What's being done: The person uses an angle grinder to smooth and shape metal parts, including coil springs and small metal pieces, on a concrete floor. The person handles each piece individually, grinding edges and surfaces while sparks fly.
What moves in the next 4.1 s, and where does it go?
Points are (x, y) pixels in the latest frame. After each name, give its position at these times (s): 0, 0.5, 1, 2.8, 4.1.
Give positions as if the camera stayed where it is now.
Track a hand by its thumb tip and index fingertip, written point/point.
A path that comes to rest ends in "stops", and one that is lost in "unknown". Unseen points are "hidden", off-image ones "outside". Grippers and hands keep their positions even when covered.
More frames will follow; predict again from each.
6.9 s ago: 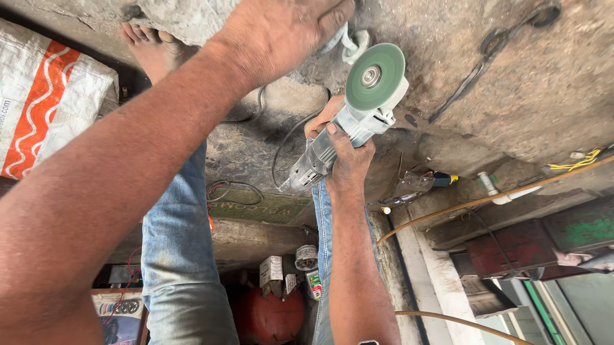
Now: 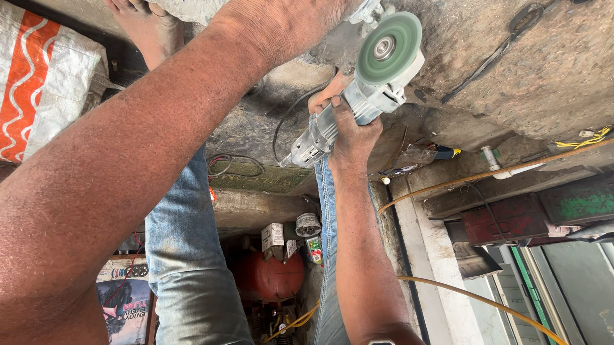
grey angle grinder with green disc: (353, 103) (336, 108) (392, 118) (433, 198) (494, 84)
right hand: (334, 99)/(342, 93) (319, 103)/(330, 92) (371, 112)/(374, 102) (406, 193)/(443, 182) (472, 84)/(486, 64)

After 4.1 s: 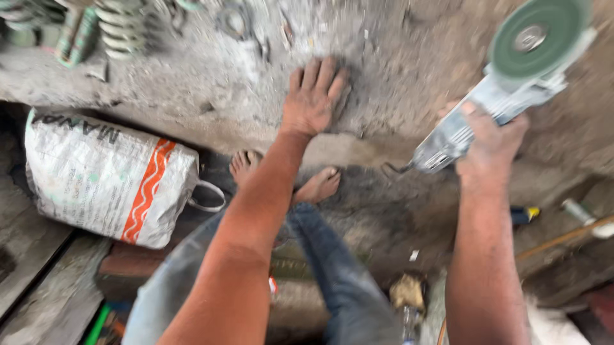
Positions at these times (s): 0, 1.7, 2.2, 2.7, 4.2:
grey angle grinder with green disc: (494, 101) (543, 188) (532, 179) (533, 209) (384, 101)
tan metal coil with green end flange: hidden hidden outside hidden (363, 32)
left hand: (332, 93)/(343, 68) outside outside unknown
right hand: (470, 105)/(480, 88) (550, 185)/(537, 163) (525, 174)/(517, 152) (518, 203)/(521, 181) (363, 102)/(371, 97)

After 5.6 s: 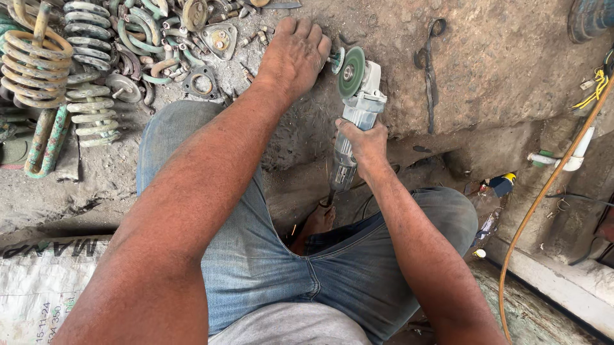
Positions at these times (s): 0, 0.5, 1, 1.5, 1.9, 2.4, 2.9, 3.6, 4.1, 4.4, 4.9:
grey angle grinder with green disc: (358, 115) (359, 110) (358, 115) (358, 110) (369, 112) (372, 111) (365, 108) (362, 113) (364, 104) (364, 109) (362, 109)
tan metal coil with green end flange: (324, 58) (324, 57) (325, 58) (325, 57) (323, 52) (328, 47) stops
left hand: (308, 60)/(312, 43) (307, 61)/(312, 44) (305, 61)/(312, 42) (305, 61)/(311, 42) (314, 53)/(316, 27) (308, 45)/(323, 15) (310, 43)/(317, 20) (311, 42)/(316, 22) (311, 45)/(315, 24) (316, 40)/(320, 21) (313, 42)/(315, 26)
right hand: (339, 123)/(343, 121) (341, 117)/(346, 113) (340, 121)/(346, 117) (341, 117)/(347, 112) (352, 118)/(354, 114) (356, 116)/(358, 112) (348, 115)/(353, 110) (345, 120)/(351, 115) (347, 111)/(351, 108) stops

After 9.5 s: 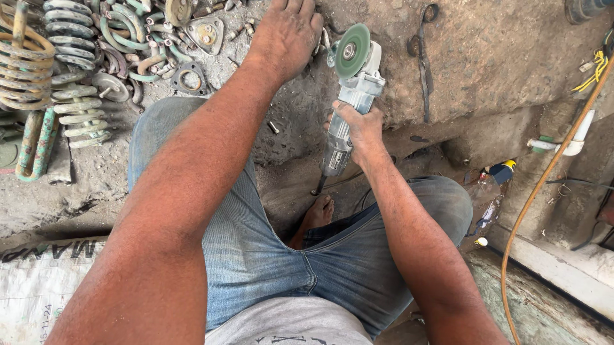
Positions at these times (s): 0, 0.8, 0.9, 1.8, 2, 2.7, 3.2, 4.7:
left hand: (303, 38)/(307, 19) (303, 38)/(306, 17) (302, 38)/(307, 16) (306, 38)/(308, 20) (305, 36)/(309, 17) (305, 32)/(314, 11) (298, 54)/(307, 20) (303, 35)/(310, 18)

